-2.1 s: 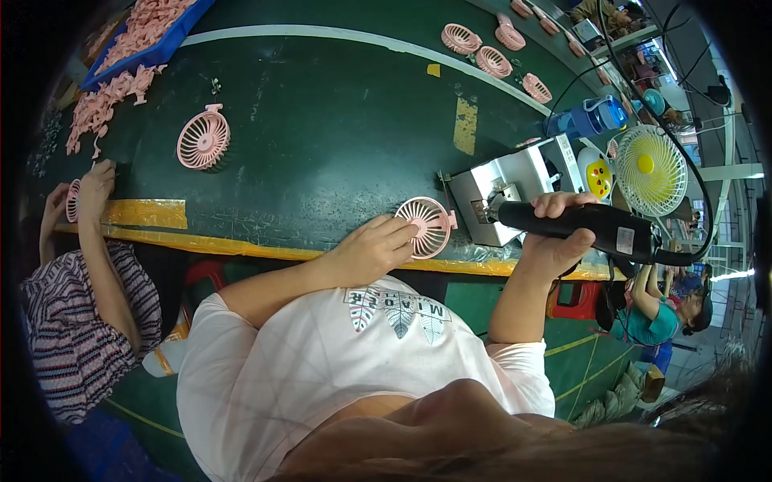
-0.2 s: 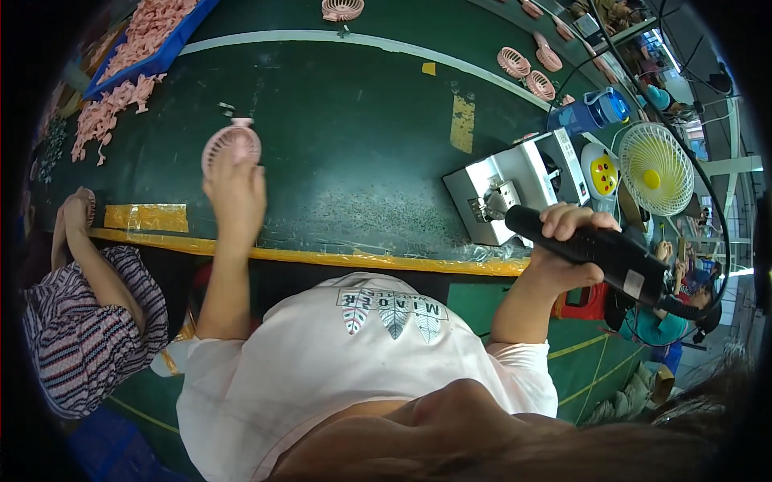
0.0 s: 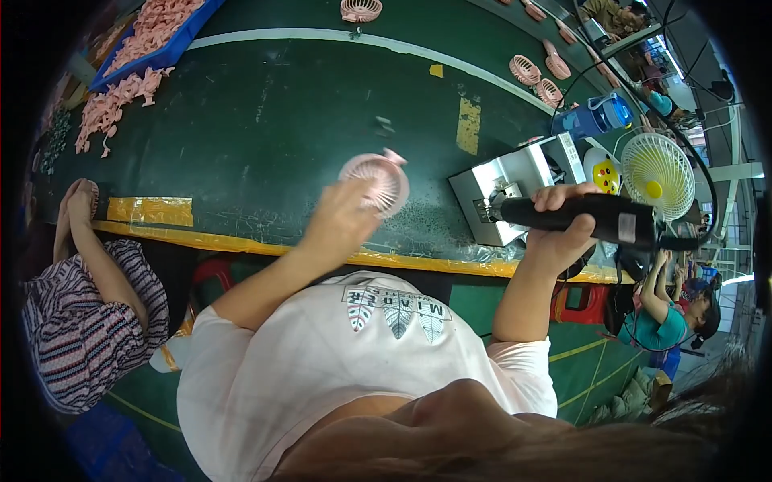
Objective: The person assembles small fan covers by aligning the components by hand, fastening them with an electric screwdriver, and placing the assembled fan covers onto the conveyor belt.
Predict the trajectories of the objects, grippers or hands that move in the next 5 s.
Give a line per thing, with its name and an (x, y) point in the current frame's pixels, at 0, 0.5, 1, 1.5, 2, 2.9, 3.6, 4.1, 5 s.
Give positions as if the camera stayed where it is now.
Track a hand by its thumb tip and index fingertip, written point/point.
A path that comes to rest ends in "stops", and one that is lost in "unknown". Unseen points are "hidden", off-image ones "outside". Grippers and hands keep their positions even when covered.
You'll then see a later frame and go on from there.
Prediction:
black electric screwdriver: (579, 217) (506, 231) (497, 223) (579, 224) (502, 216) (564, 240) (547, 231) (492, 234) (574, 227)
pink fan cover: (374, 184) (414, 212) (414, 212) (412, 214) (417, 226) (334, 76) (367, 15) stops
pink fan cover: (87, 199) (87, 199) (87, 199) (87, 199) (87, 199) (87, 199) (419, 213) (413, 211) (421, 218)
left hand: (373, 223)/(369, 214) (407, 250)/(408, 235) (405, 250)/(403, 238) (396, 252)/(400, 244) (403, 261)/(408, 252) (299, 122)/(301, 99) (406, 248)/(407, 235) (411, 249)/(408, 236) (408, 255)/(409, 247)
right hand: (588, 232)/(578, 187) (504, 261)/(492, 198) (482, 251)/(478, 191) (588, 243)/(578, 192) (490, 246)/(488, 182) (565, 274)/(563, 199) (568, 257)/(547, 199) (474, 272)/(471, 206) (588, 254)/(574, 196)

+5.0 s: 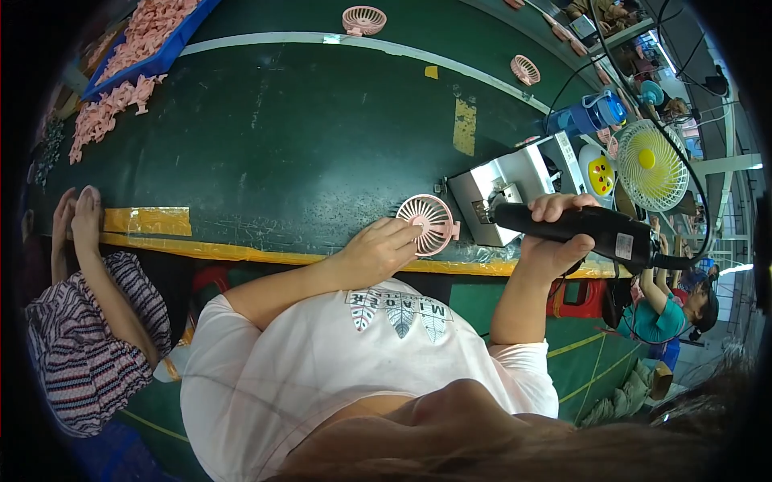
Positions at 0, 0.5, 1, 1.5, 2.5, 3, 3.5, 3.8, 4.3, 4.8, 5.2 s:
black electric screwdriver: (574, 228) (508, 213) (513, 206) (590, 245) (486, 233) (498, 228) (559, 216) (583, 227) (529, 219) (480, 204) (523, 213)
pink fan cover: (425, 224) (422, 225) (416, 228) (318, 27) stops
pink fan cover: (84, 211) (84, 211) (84, 211) (197, 145) (406, 218) (405, 219) (413, 229) (413, 227) (413, 227) (413, 228) (405, 234)
left hand: (409, 259)/(410, 251) (408, 259)/(409, 251) (394, 257)/(397, 250) (228, 161)/(214, 147) (409, 255)/(408, 243) (403, 255)/(403, 242) (401, 260)/(404, 253) (401, 261)/(405, 254) (399, 261)/(406, 253) (401, 262)/(410, 252) (388, 260)/(394, 253)
right hand: (588, 254)/(573, 197) (499, 244)/(493, 183) (513, 231)/(496, 173) (596, 279)/(595, 214) (473, 272)/(467, 209) (490, 268)/(479, 197) (580, 238)/(561, 185) (599, 256)/(587, 192) (547, 249)/(526, 182) (462, 233)/(457, 182) (536, 237)/(512, 175)

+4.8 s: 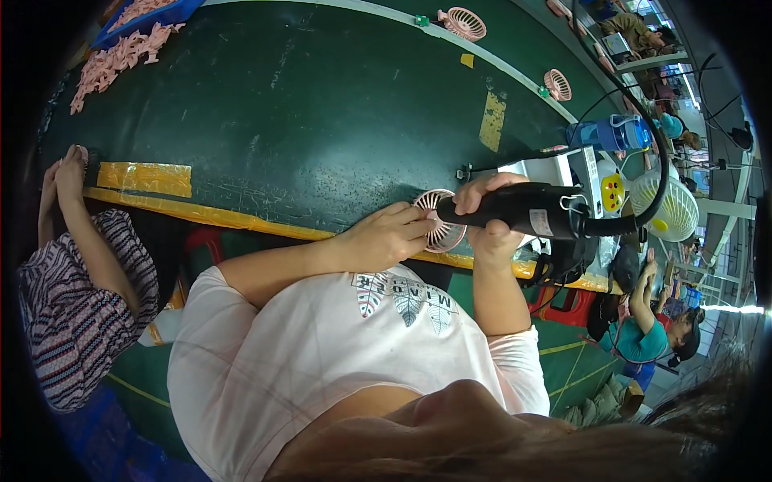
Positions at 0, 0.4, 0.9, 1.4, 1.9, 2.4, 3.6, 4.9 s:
black electric screwdriver: (513, 208) (551, 224) (523, 221) (524, 220) (524, 213) (526, 199) (520, 227) (531, 232)
pink fan cover: (439, 221) (431, 224) hidden hidden hidden hidden outside outside
pink fan cover: (78, 160) (78, 160) (78, 160) (78, 160) (78, 160) (78, 160) (292, 120) (443, 206)
left hand: (413, 250)/(422, 240) (399, 246)/(406, 239) (346, 60)/(332, 42) (296, 108)/(285, 74) (263, 136)/(253, 115) (260, 138)/(253, 117) (314, 144)/(319, 127) (429, 235)/(429, 225)
right hand: (494, 236)/(490, 181) (562, 251)/(544, 184) (505, 217)/(514, 185) (509, 209)/(526, 193) (506, 202)/(519, 183) (507, 194)/(515, 168) (510, 236)/(521, 186) (531, 266)/(523, 196)

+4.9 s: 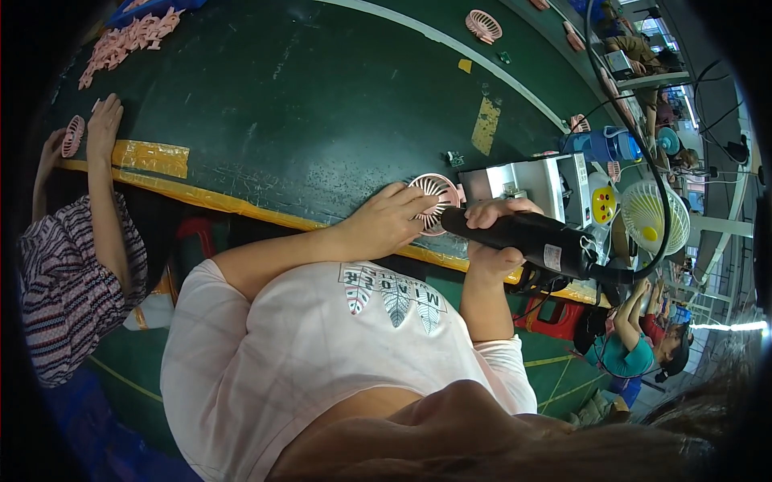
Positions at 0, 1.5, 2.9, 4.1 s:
black electric screwdriver: (519, 235) (513, 209) (472, 224) (577, 226)
pink fan cover: (432, 204) (433, 212) (558, 86) (558, 86)
pink fan cover: (72, 136) (72, 136) (72, 136) (423, 201)
left hand: (418, 235)/(419, 226) (409, 241)/(416, 233) (404, 199)/(417, 186) (409, 236)/(408, 224)
right hand: (516, 268)/(512, 200) (511, 240)/(500, 175) (432, 251)/(454, 184) (592, 248)/(577, 200)

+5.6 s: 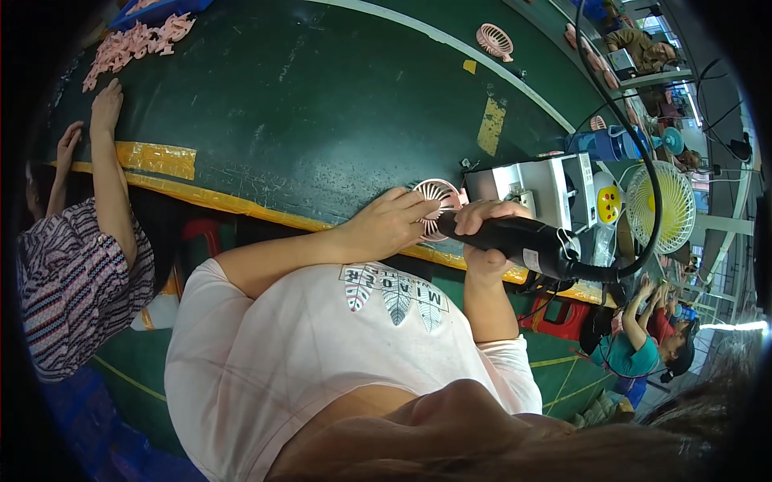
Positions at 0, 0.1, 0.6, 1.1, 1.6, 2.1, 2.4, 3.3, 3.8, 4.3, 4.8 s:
black electric screwdriver: (509, 237) (515, 233) (592, 234) (522, 209) (508, 195) (538, 229) (494, 242) (486, 230) (494, 227) (481, 238) (441, 234)
pink fan cover: (434, 210) (437, 210) (438, 212) (437, 212) (435, 211) (440, 131) (532, 43) stops
left hand: (419, 242)/(418, 231) (418, 239)/(418, 230) (412, 240)/(417, 233) (410, 241)/(419, 232) (413, 238)/(420, 231) (419, 156)/(431, 149) (375, 58)/(359, 37) (357, 58)/(343, 37) (360, 59)/(349, 42) (368, 58)/(356, 41) (374, 60)/(362, 45)
right hand: (498, 267)/(496, 206) (509, 262)/(505, 199) (602, 257)/(596, 205) (519, 242)/(510, 173) (487, 221)/(485, 166) (536, 258)/(525, 194) (444, 255)/(476, 205) (456, 252)/(467, 194) (461, 249)/(470, 194) (439, 247)/(458, 195) (408, 240)/(422, 193)

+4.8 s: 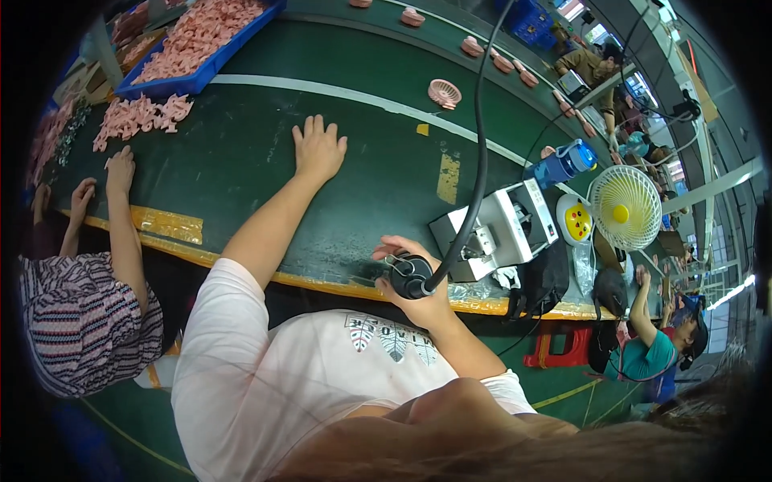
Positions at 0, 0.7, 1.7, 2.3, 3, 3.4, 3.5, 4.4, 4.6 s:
black electric screwdriver: (408, 274) (410, 175) (406, 182) (417, 148) (385, 145) (376, 152) (377, 152) stops
left hand: (342, 139)/(331, 126) (365, 151)/(355, 141) (383, 174)/(383, 162) (381, 179)/(386, 160) (374, 178)/(378, 170) (370, 174)/(375, 175) (370, 175)/(375, 176) (372, 173)/(376, 176) (368, 167)/(371, 177)
right hand: (381, 283)/(386, 241) (383, 174)/(403, 147) (369, 187)/(398, 150) (389, 165)/(399, 148) (375, 164)/(374, 162) (375, 163)/(365, 167) stops

